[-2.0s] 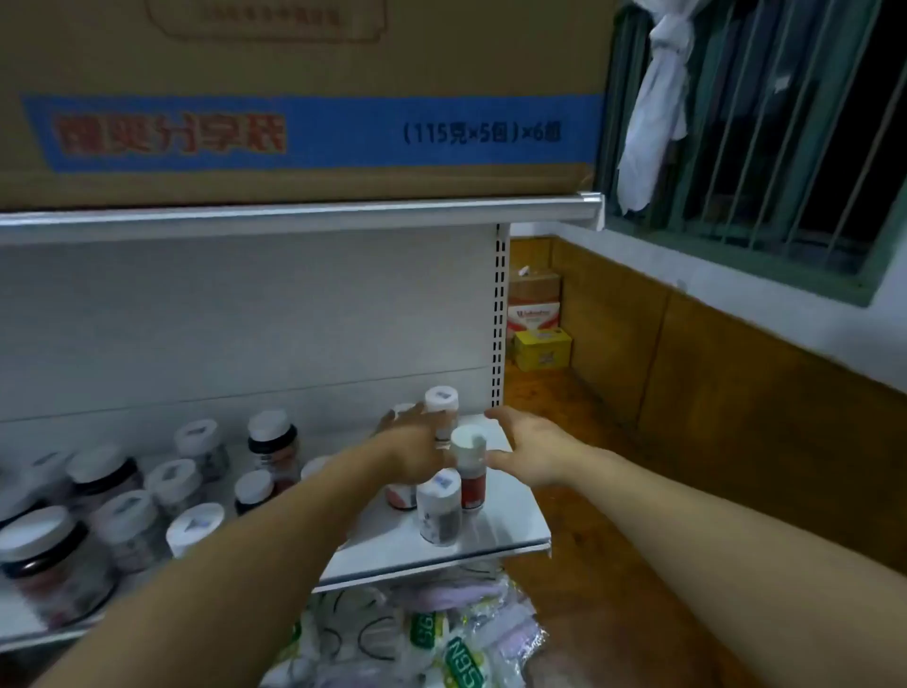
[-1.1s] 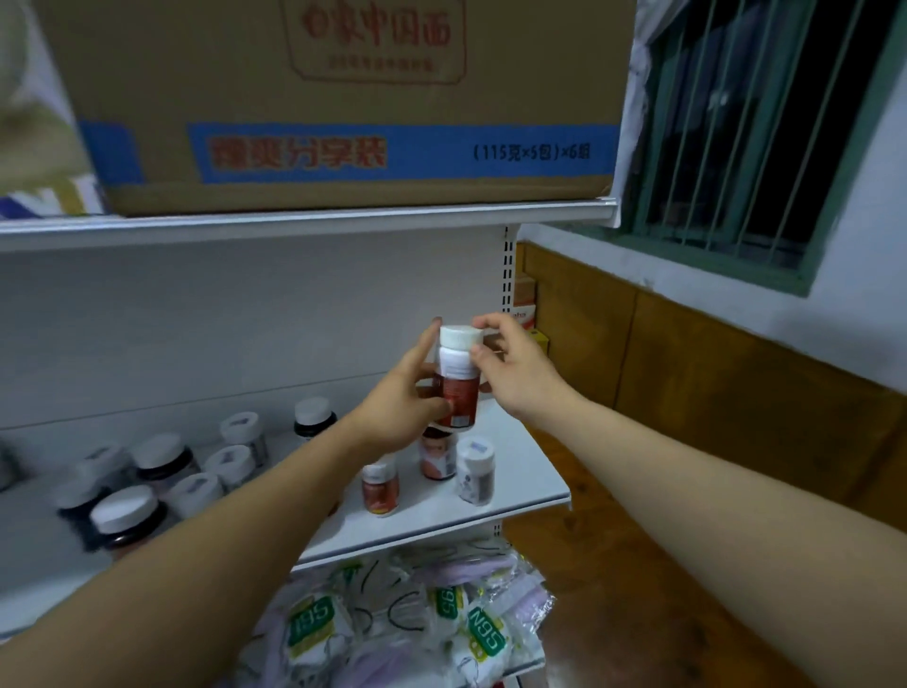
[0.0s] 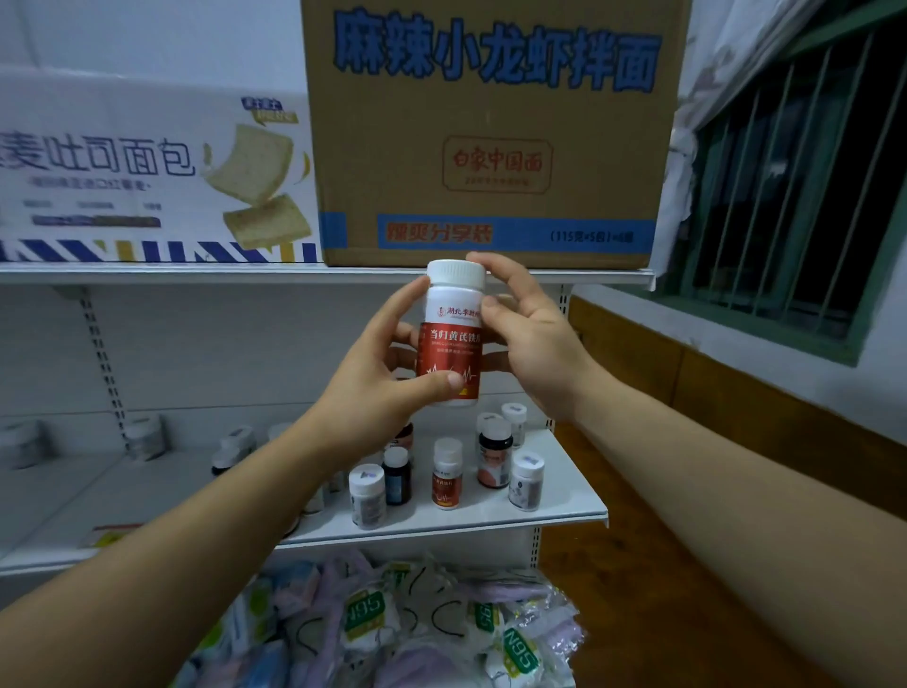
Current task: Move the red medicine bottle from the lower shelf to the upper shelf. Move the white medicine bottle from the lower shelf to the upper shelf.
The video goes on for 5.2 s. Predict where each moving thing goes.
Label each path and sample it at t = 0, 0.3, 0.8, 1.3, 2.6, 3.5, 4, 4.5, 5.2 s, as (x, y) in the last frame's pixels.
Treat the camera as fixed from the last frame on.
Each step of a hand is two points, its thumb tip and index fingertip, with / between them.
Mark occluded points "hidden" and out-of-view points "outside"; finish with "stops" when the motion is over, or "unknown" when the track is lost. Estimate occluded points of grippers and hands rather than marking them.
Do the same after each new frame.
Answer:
red-label medicine bottle with white cap: (452, 331) (433, 341) (118, 383) outside outside outside outside stops
left hand: (466, 374)/(437, 269) (428, 382)/(417, 284) (119, 421)/(81, 320) outside outside outside outside outside (123, 540)/(206, 459)
right hand: (481, 294)/(464, 255) (447, 307)/(437, 272) (124, 344)/(109, 297) outside outside outside outside outside (127, 607)/(222, 517)

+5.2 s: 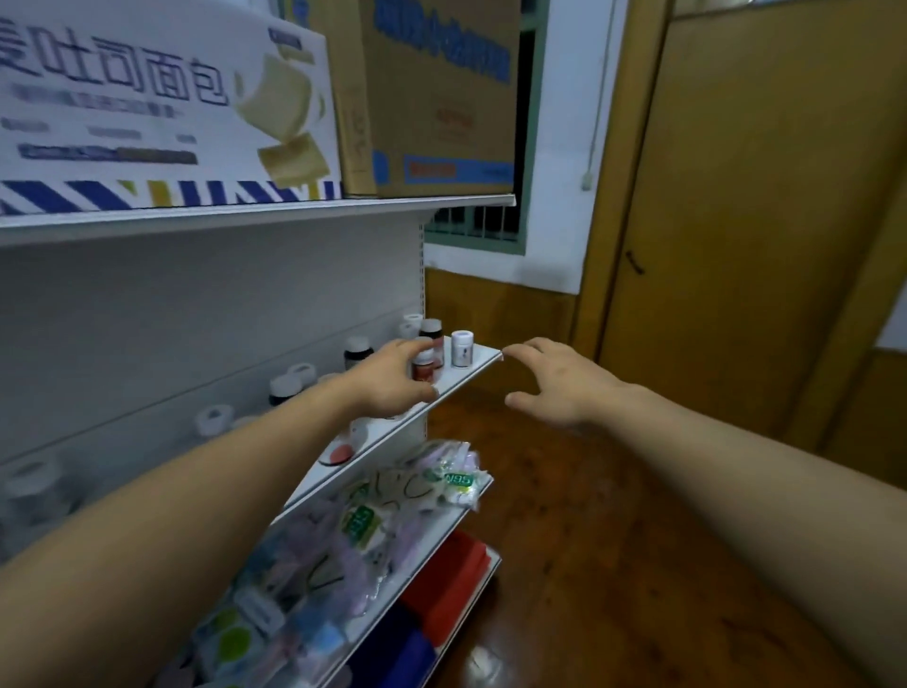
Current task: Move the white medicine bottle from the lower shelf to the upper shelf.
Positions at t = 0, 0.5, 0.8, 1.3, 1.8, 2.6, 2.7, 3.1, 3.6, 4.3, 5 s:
white medicine bottle with grey-trimmed label: (462, 348) (462, 348) (462, 348) (468, 348) (476, 312) (557, 222) (574, 210) (617, 191) (602, 198) (416, 338) outside
left hand: (439, 390)/(432, 336) (467, 330)/(460, 300) (474, 345)/(454, 316) (474, 357)/(468, 336) (487, 323)/(475, 291) (583, 248)/(571, 186) (598, 239)/(591, 172) (654, 223)/(634, 157) (616, 231)/(600, 162) (458, 365)/(421, 293) outside
right hand: (500, 392)/(500, 339) (493, 330)/(492, 300) (483, 331)/(478, 306) (476, 342)/(464, 333) (484, 292)/(476, 286) (571, 200)/(576, 182) (588, 184)/(595, 165) (630, 162)/(644, 139) (634, 162)/(635, 150) (423, 302)/(423, 283) outside

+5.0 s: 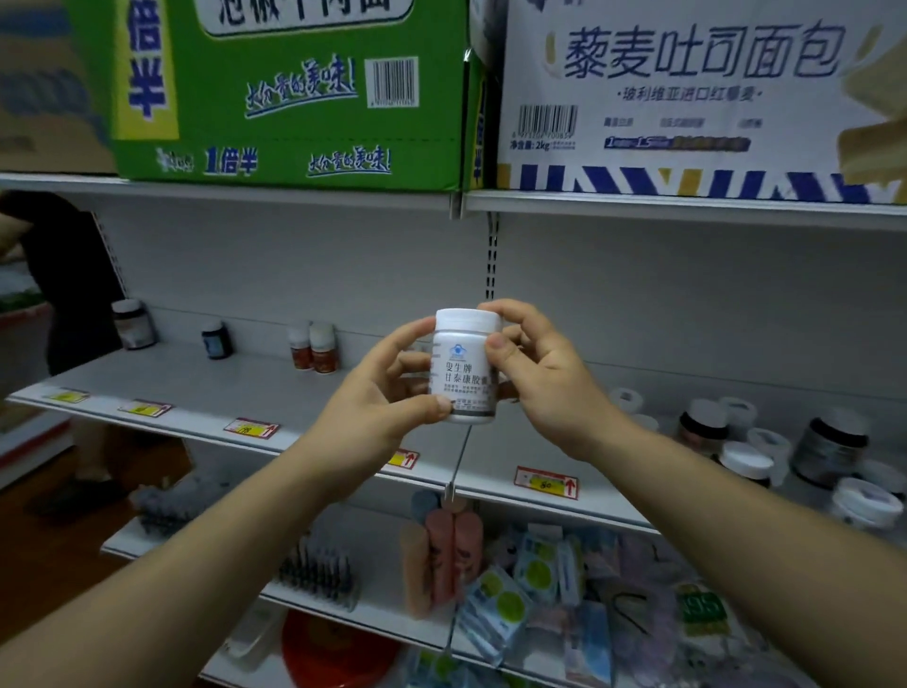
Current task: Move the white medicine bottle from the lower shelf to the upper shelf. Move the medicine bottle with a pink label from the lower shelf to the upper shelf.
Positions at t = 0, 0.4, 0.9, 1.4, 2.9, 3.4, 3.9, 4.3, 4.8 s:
white medicine bottle with grey-trimmed label: (465, 365) (428, 381) (397, 368) (408, 350) hidden hidden hidden hidden (724, 412)
left hand: (444, 402)/(447, 320) (407, 406)/(416, 373) (401, 398)/(411, 382) (410, 392)/(422, 377) outside outside outside outside outside
right hand: (487, 335)/(474, 315) (435, 383)/(427, 368) (430, 385)/(424, 375) (435, 378)/(433, 360) outside outside outside outside outside

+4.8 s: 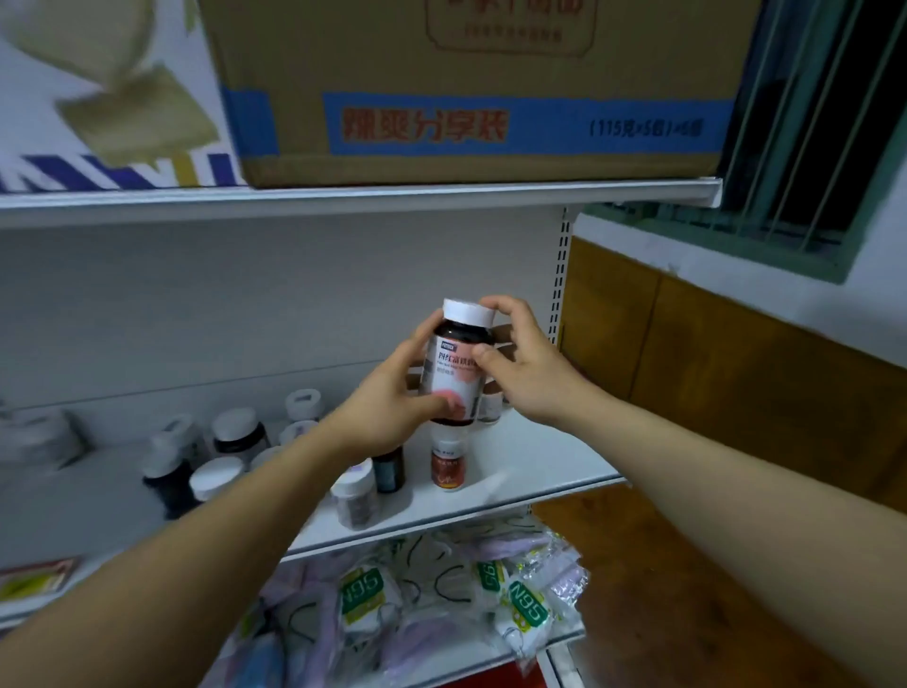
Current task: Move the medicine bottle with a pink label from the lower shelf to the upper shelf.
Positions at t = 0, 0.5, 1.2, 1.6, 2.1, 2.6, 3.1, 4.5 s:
dark medicine bottle with pink label: (458, 362) (254, 394) (113, 404) outside outside outside outside outside
left hand: (459, 402)/(451, 305) (257, 493)/(203, 270) (59, 564)/(141, 221) outside unknown
right hand: (469, 341)/(472, 296) (333, 304)/(285, 232) (207, 223)/(95, 110) outside outside outside outside outside

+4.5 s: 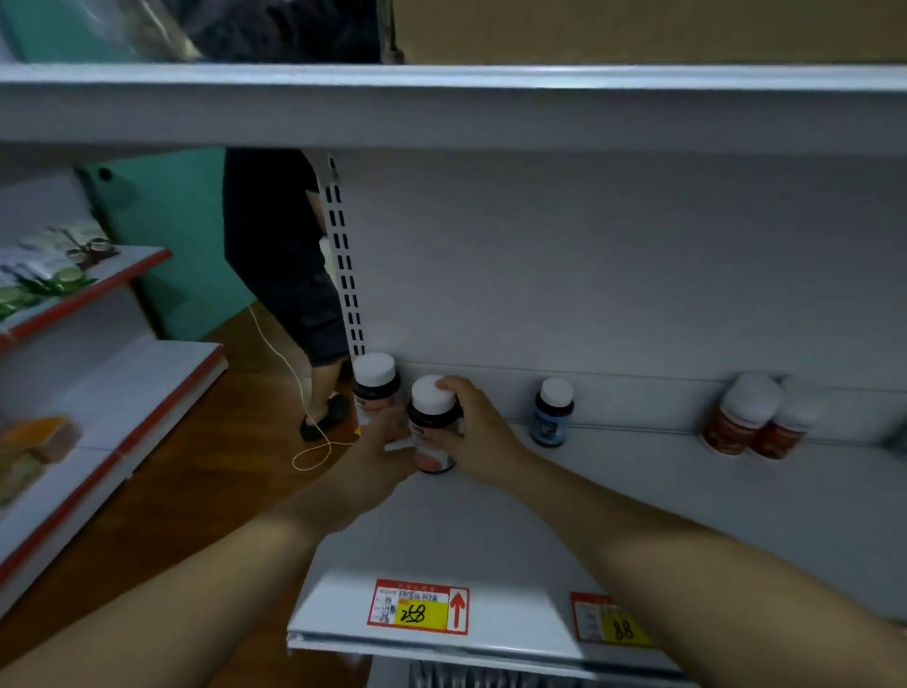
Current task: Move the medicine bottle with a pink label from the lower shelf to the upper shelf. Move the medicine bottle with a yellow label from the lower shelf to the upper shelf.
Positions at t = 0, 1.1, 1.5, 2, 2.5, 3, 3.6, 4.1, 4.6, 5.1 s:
left hand: (419, 461)/(422, 406) (488, 427)/(492, 340) outside unknown
right hand: (424, 431)/(435, 385) (530, 422)/(542, 330) outside unknown

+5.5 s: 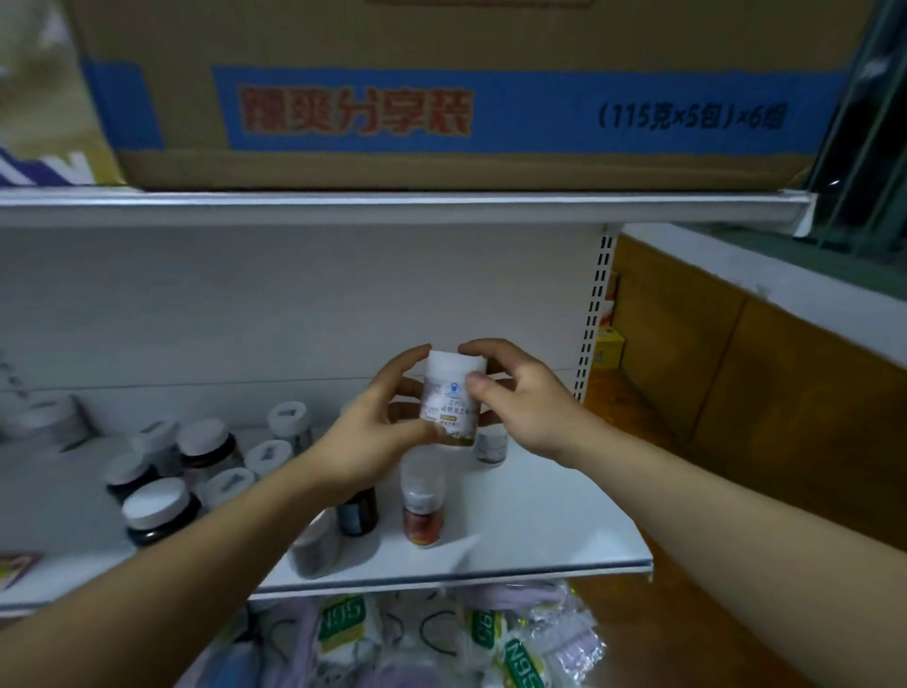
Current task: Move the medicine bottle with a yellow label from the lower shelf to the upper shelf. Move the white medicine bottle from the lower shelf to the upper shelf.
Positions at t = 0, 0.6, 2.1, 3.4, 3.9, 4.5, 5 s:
white medicine bottle with yellow-trimmed label: (452, 397) (408, 479) outside (0, 471) (60, 427) (46, 423) (46, 423)
left hand: (449, 426)/(438, 344) (397, 559)/(368, 367) outside outside (28, 462)/(57, 431) outside/(34, 413) (51, 466)/(113, 407)
right hand: (466, 369)/(456, 346) (453, 398)/(431, 373) outside (12, 475)/(34, 448) (75, 432)/(88, 405) (30, 408)/(58, 371) (126, 455)/(181, 406)

